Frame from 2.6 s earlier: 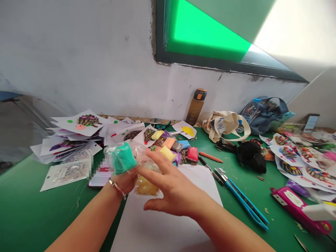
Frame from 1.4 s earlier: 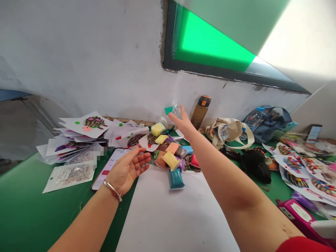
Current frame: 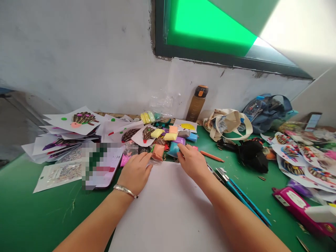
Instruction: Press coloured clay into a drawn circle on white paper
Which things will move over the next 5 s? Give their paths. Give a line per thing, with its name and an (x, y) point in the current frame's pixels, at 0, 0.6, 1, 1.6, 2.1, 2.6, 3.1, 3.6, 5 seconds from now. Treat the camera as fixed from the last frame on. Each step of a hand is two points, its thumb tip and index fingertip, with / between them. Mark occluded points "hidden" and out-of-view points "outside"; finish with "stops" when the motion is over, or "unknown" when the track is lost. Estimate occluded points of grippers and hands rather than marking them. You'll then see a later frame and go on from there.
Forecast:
orange clay packet: (158, 152) (163, 150) (163, 152) (165, 148) (167, 150) (167, 150) (167, 150) (167, 150) hidden
white paper sheet: (169, 209) (169, 209) (169, 209) (169, 209) (171, 207) (173, 206) (174, 204) (181, 205) (168, 152)
stack of white paper: (169, 211) (169, 211) (169, 211) (169, 211) (171, 209) (173, 208) (174, 207) (181, 207) (181, 209)
left hand: (151, 163)/(152, 154) (155, 165)/(156, 160) (155, 167)/(156, 163) (158, 167)/(157, 164) (157, 171)/(155, 170) (160, 173)/(157, 173) (160, 171)/(158, 168) (172, 188)/(172, 173) (143, 153)/(143, 153)
right hand: (179, 153)/(177, 150) (169, 161)/(162, 155) (173, 166)/(171, 168) (171, 164)/(163, 156) (181, 173)/(174, 172) (182, 166)/(176, 167) (177, 164)/(175, 169) (199, 176)/(194, 171) (220, 161)/(231, 145)

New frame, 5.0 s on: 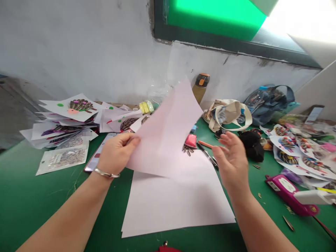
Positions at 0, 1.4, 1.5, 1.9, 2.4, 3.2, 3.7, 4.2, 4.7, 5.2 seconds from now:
white paper sheet: (164, 137) (179, 145) (178, 145) (176, 139) (174, 146) (177, 142) (180, 141) (181, 141) (184, 141) (186, 142)
left hand: (140, 139)/(140, 140) (156, 147)/(154, 150) (153, 144)/(151, 148) (155, 145)/(152, 151) (156, 149)/(150, 153) (159, 149)/(154, 150) (160, 148)/(149, 155) (160, 148)/(150, 157) (160, 147)/(150, 160) (160, 149)/(150, 164)
right hand: (216, 147)/(228, 133) (205, 164)/(197, 148) (202, 160)/(196, 148) (200, 150)/(200, 157) (197, 156)/(196, 148) (201, 149)/(196, 147) (207, 145)/(203, 155) (209, 144)/(205, 156) (214, 143)/(210, 155) (220, 143)/(219, 157)

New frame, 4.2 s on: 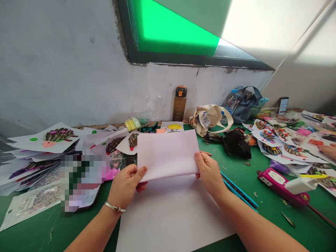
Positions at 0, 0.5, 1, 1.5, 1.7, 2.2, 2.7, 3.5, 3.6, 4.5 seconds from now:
white paper sheet: (169, 155) (170, 155) (172, 156) (162, 193) (159, 202) (162, 201) (158, 190) (157, 187) (158, 188) (169, 196)
left hand: (148, 167)/(139, 179) (147, 167)/(139, 182) (148, 168)/(140, 187) (143, 172)/(139, 163) (147, 177)/(147, 184) (149, 178)/(147, 188) (144, 171)/(141, 181) (144, 170)/(142, 177) (145, 170)/(142, 178) (155, 177)/(151, 186)
right hand: (197, 153)/(196, 165) (200, 152)/(200, 164) (205, 151)/(208, 166) (187, 166)/(197, 176) (185, 170)/(195, 180) (187, 165)/(192, 175) (180, 175)/(171, 173) (180, 172)/(179, 179) (181, 171)/(181, 179) (195, 156)/(195, 162)

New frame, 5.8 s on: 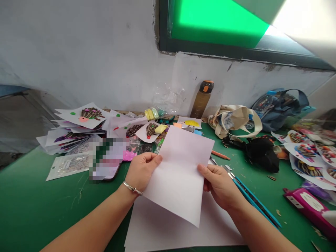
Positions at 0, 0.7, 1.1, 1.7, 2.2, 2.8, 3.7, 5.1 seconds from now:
white paper sheet: (180, 173) (175, 163) (173, 161) (177, 166) (186, 179) (190, 190) (174, 162) (187, 174)
left hand: (164, 157)/(162, 163) (161, 152)/(158, 157) (156, 148)/(152, 153) (163, 153)/(159, 158) (175, 163)/(170, 171) (177, 167)/(173, 175) (162, 152)/(159, 158) (166, 157)/(162, 166)
right hand: (199, 165)/(199, 178) (195, 173)/(197, 187) (186, 189)/(188, 204) (194, 191)/(181, 185) (219, 153)/(215, 161) (225, 149)/(220, 156) (191, 178)/(191, 189) (213, 159)/(209, 163)

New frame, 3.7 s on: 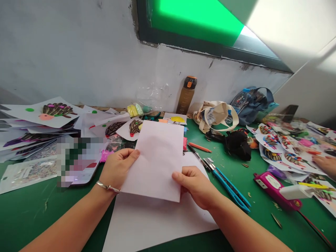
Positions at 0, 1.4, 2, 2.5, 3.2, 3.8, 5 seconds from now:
white paper sheet: (156, 160) (169, 171) (163, 160) (159, 166) (156, 197) (166, 184) (166, 184)
left hand: (144, 150)/(141, 157) (146, 156)/(143, 166) (137, 149)/(138, 150) (130, 149)/(128, 139) (169, 225)/(175, 188) (164, 216)/(173, 193) (153, 204)/(150, 177)
right hand: (172, 174)/(173, 185) (194, 154)/(191, 158) (189, 157)/(184, 160) (184, 162)/(184, 171) (154, 215)/(154, 179) (153, 192)/(157, 167) (153, 204)/(154, 172)

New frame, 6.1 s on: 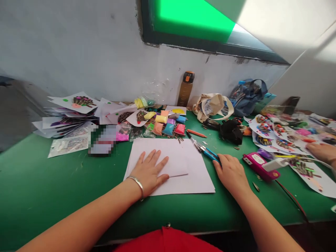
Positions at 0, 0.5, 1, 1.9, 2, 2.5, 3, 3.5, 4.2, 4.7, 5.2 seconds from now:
blue utility knife: (212, 155) (197, 162) (200, 163) (201, 171) (201, 172) (200, 175) (196, 178) (182, 178) (172, 180) (161, 178) (160, 183)
right hand: (215, 160)/(216, 157) (207, 171)/(201, 160) (209, 171)/(204, 160) (207, 177)/(198, 167) (208, 178)/(199, 168) (209, 182)/(199, 171) (203, 185)/(195, 174) (192, 185)/(184, 174) (181, 188)/(172, 177) (168, 183)/(160, 174) (172, 191)/(164, 181)

